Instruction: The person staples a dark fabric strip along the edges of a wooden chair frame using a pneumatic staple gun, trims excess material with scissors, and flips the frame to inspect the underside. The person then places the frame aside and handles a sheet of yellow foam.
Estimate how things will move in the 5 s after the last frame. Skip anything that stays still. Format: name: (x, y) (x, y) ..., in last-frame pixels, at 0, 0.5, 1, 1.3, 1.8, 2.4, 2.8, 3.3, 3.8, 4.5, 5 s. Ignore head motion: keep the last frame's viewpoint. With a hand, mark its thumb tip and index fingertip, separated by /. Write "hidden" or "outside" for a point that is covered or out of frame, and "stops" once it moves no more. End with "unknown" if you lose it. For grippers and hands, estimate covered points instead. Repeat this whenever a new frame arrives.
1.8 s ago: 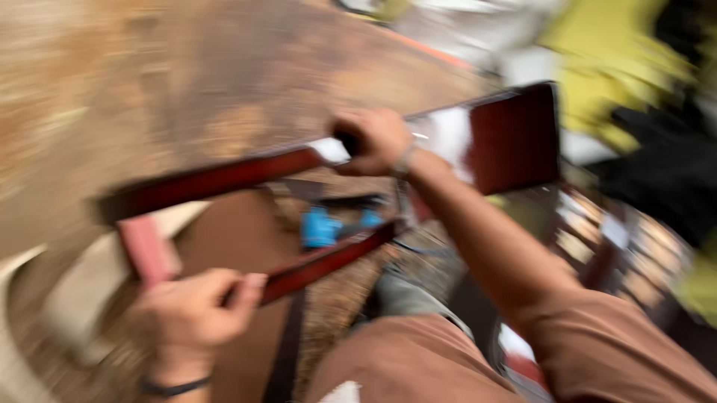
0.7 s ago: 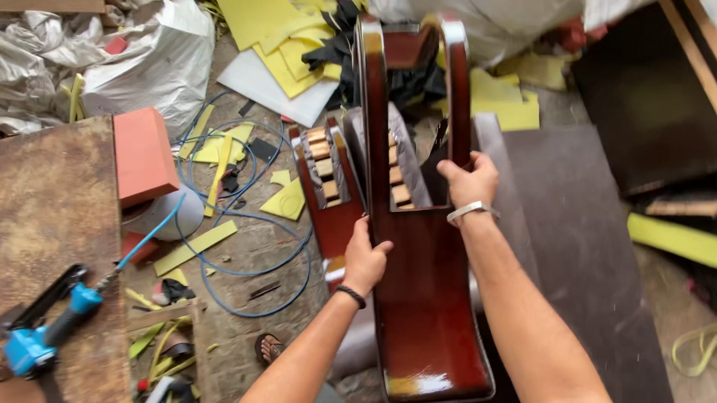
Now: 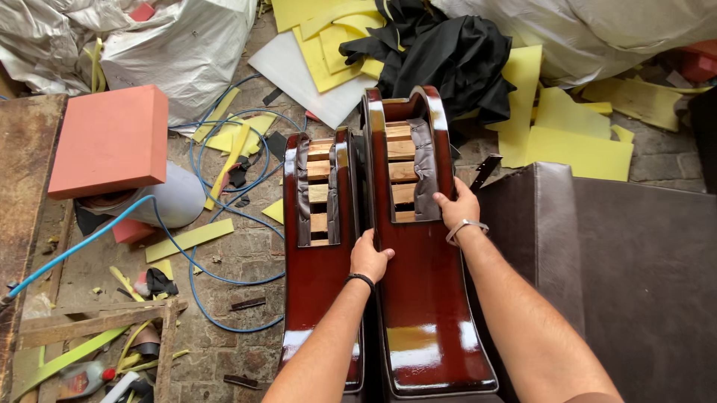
glossy dark red wooden chair frame: (420, 246) (416, 255) (407, 237) (456, 213) stops
blue pneumatic staple gun: (9, 377) (9, 377) (9, 377) (9, 377) (9, 377) (9, 377) (115, 331) (90, 341) (142, 325) stops
left hand: (390, 252)/(374, 231) (374, 248)/(377, 252) (341, 292)/(349, 278) (236, 373)/(240, 363) outside outside outside outside (16, 265)/outside (187, 119)/(189, 111) (272, 133)/(277, 134)
right hand: (433, 194)/(442, 177) (430, 213)/(446, 202) (424, 256)/(436, 243) (392, 291)/(391, 276) outside/(274, 391) outside (123, 353)/(93, 333) (93, 323)/(85, 325) (205, 197)/(206, 189) (320, 120)/(326, 120) (328, 100)/(351, 108)

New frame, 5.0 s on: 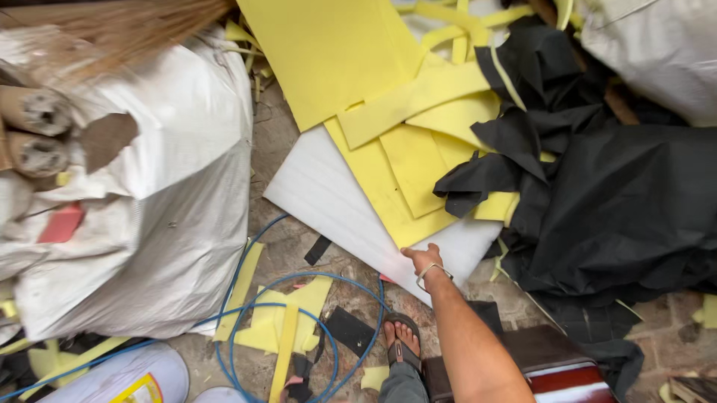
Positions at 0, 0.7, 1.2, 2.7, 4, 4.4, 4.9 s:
large yellow foam sheet: (387, 185) (379, 172) (265, 291) hidden outside outside outside
left hand: (366, 378)/(368, 368) (345, 356)/(349, 343) outside/(284, 397) unknown
right hand: (407, 259)/(432, 254) (411, 214)/(410, 222) outside unknown

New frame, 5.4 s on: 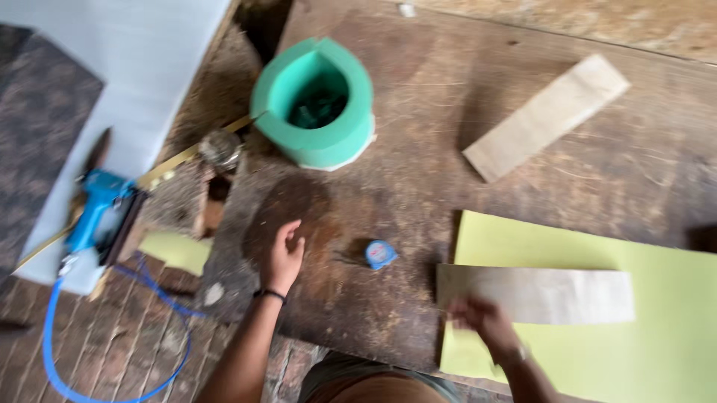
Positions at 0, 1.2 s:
left hand: (303, 238)/(297, 220) (258, 237)/(233, 183)
right hand: (463, 303)/(459, 303) (400, 283)/(424, 273)

